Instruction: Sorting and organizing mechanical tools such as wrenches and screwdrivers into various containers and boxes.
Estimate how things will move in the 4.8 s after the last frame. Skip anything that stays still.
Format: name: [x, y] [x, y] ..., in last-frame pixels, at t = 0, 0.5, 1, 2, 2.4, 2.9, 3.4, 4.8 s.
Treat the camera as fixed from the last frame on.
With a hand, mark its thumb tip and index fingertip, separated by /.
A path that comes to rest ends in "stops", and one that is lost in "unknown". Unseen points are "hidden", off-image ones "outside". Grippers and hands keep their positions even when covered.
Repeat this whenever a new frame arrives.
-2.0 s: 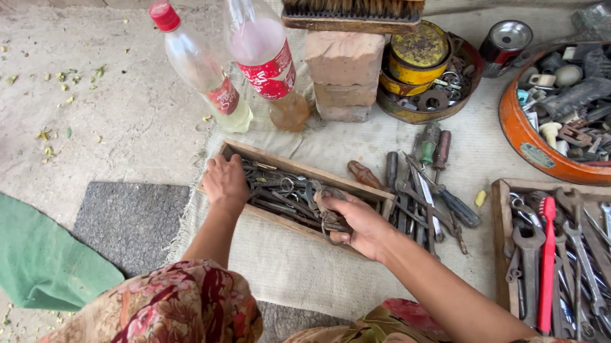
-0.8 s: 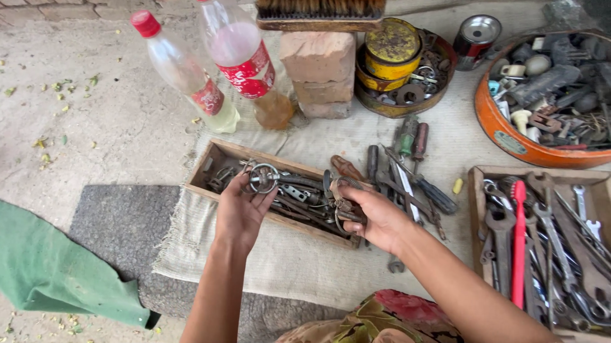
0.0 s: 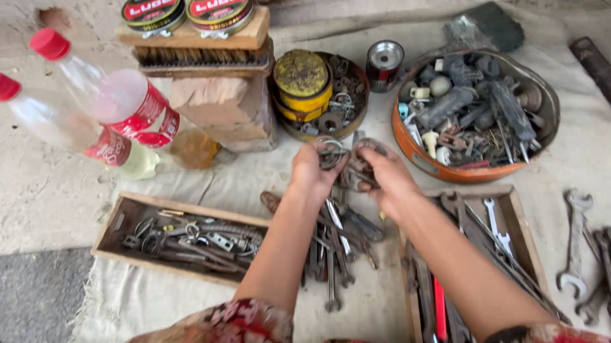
bunch of rusty metal clamps: [363, 164] [349, 97] [357, 99] stops
shiny metal ring clips: [330, 153] [330, 122] stops
bunch of ring linchpins: hidden hidden hidden hidden hidden [163, 214] [126, 226] [177, 203]
left hand: [323, 145]/[326, 141] [338, 128]/[322, 128] [334, 126]/[301, 130] [178, 220]/[164, 218] [178, 214]/[164, 212] [174, 219]/[160, 211] [139, 223]/[135, 221] [183, 200]/[190, 202]
right hand: [361, 147]/[361, 148] [346, 114]/[359, 91] [350, 157]/[349, 134] [255, 241]/[252, 235] stops

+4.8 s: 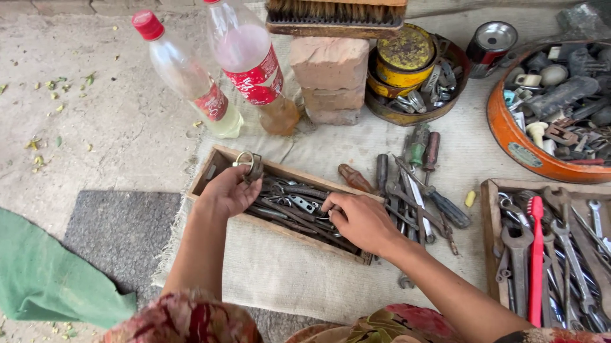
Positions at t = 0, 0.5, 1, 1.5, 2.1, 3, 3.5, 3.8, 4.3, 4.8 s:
bunch of ring linchpins: [248, 167] [367, 212] [430, 271] [483, 277] [473, 178] [451, 82] stops
small dark bolt: hidden hidden hidden hidden hidden hidden hidden [348, 214] [296, 195] [348, 206]
left hand: [249, 166]/[254, 169] [354, 203]/[366, 209] [421, 256]/[415, 251] [461, 256]/[442, 249] [465, 170]/[455, 170] [364, 169]/[363, 172] [315, 202]/[313, 197] [353, 225]/[347, 213] [309, 187]/[306, 190] [338, 199]/[340, 197]
right hand: [332, 212]/[326, 208] [374, 186]/[355, 194] [441, 238]/[420, 247] [480, 260]/[461, 253] [471, 169]/[462, 162] [431, 130]/[452, 103] [430, 181]/[422, 173] [413, 236]/[406, 227] [434, 254]/[422, 245] [411, 247]/[402, 238]

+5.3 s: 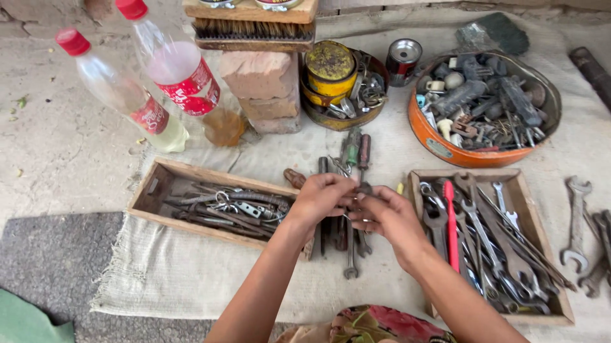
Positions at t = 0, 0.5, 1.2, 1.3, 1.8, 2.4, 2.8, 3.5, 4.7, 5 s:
yellow round tin: [330, 68] [327, 70] [317, 119] [318, 131] [333, 105] [329, 79] stops
small dark bolt: [361, 191] [373, 128] [371, 121] [357, 93] hidden hidden hidden hidden hidden hidden
thin metal nails: hidden hidden hidden hidden hidden hidden [385, 179] [398, 235] [371, 228] [355, 233]
left hand: [354, 182]/[354, 187] [337, 79]/[331, 105] [308, 138]/[315, 148] [310, 153]/[312, 163] [326, 125]/[333, 135] [339, 93]/[329, 110] [282, 200]/[283, 201] [265, 220]/[267, 220] [291, 225]/[292, 226] [286, 224]/[287, 225]
right hand: [363, 198]/[355, 195] [374, 132]/[370, 136] [372, 121]/[369, 125] [357, 92]/[354, 97] [374, 128]/[368, 127] [376, 165]/[369, 165] [377, 183]/[371, 182] [393, 241]/[386, 234] [366, 238]/[362, 232] [353, 241]/[347, 236]

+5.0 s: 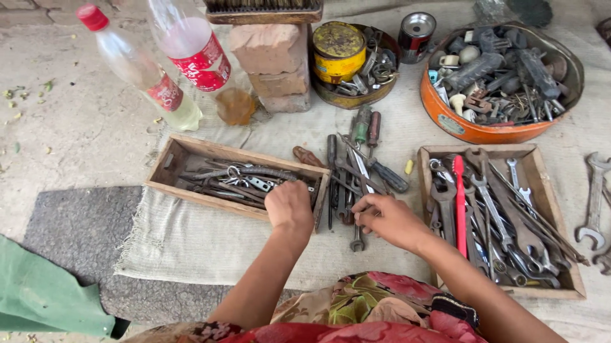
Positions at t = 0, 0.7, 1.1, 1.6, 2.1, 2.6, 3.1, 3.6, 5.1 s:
yellow round tin: [339, 50] [339, 50] [339, 50] [339, 50] [339, 50] [339, 50] [339, 50] [339, 50] [325, 68]
thin metal nails: [363, 212] [371, 207] [372, 207] [370, 212] [376, 209] [370, 216] [359, 225] [351, 220] [380, 90]
left hand: [294, 204]/[296, 205] [296, 209]/[296, 200] [295, 205]/[292, 205] [292, 205]/[291, 203] [293, 207]/[290, 198] [293, 214]/[295, 206] [288, 205]/[296, 206] [285, 180]/[286, 176] [321, 83]/[320, 97]
right hand: [361, 219]/[355, 214] [369, 217]/[363, 211] [367, 218]/[362, 211] [366, 224]/[363, 217] [374, 219]/[371, 213] [365, 227]/[364, 221] [354, 233]/[354, 228] [343, 229]/[341, 225] [376, 94]/[373, 94]

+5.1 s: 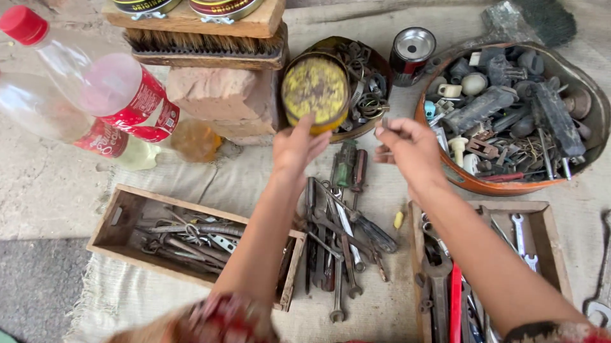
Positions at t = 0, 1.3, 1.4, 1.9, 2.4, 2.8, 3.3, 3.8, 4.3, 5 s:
yellow round tin: [315, 92] [318, 63] stops
red toothbrush: [455, 295] [455, 295] [455, 295] [455, 295] [455, 295] [455, 295] [509, 308] [532, 337] outside outside
bunch of long wrenches: hidden hidden [521, 287] [521, 287] [547, 292] [569, 300] [526, 275] [531, 266] [524, 262] outside
left hand: [310, 114]/[310, 124] [328, 122]/[332, 128] [351, 159]/[357, 164] [441, 296]/[419, 280] [457, 315]/[431, 292] [461, 317]/[441, 304] [487, 303]/[465, 291] [488, 310]/[464, 285] [503, 324]/[481, 294] outside
right hand: [379, 131]/[377, 128] [418, 225]/[408, 216] [450, 247]/[441, 234] [514, 288]/[530, 274] [538, 316]/[556, 301] [536, 340]/[548, 326] [537, 309]/[546, 305] [567, 297]/[563, 298] [543, 328]/[581, 302] outside

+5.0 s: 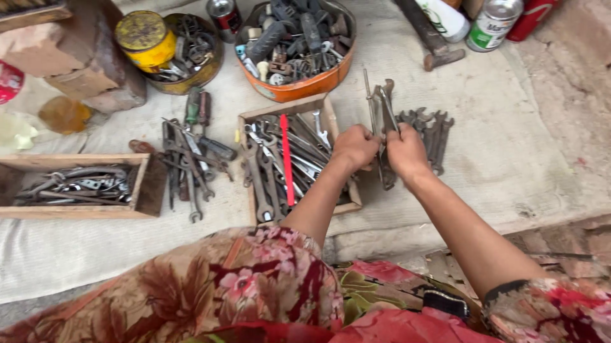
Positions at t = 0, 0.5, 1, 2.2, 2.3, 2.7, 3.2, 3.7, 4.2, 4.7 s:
red toothbrush: [287, 160] [287, 160] [273, 160] [246, 166] stops
bunch of long wrenches: [384, 131] [408, 125] stops
long thin metal file: hidden hidden hidden [312, 150] [314, 147] [381, 103] [384, 115] [222, 130] [90, 177] [52, 175]
left hand: [382, 138]/[375, 147] [289, 162]/[276, 150] [289, 165]/[271, 164] [273, 161]/[262, 148] [285, 159]/[277, 148] [338, 165]/[334, 163] [341, 166]/[340, 163] [248, 127]/[276, 128] [97, 170]/[106, 167] [105, 157]/[62, 169]
right hand: [391, 131]/[388, 132] [343, 144]/[345, 141] [328, 157]/[337, 154] [333, 165]/[335, 154] [332, 163]/[336, 154] [380, 119]/[386, 121] [392, 134]/[403, 134] [250, 142]/[259, 134] [96, 185]/[96, 168] [175, 177]/[180, 169]

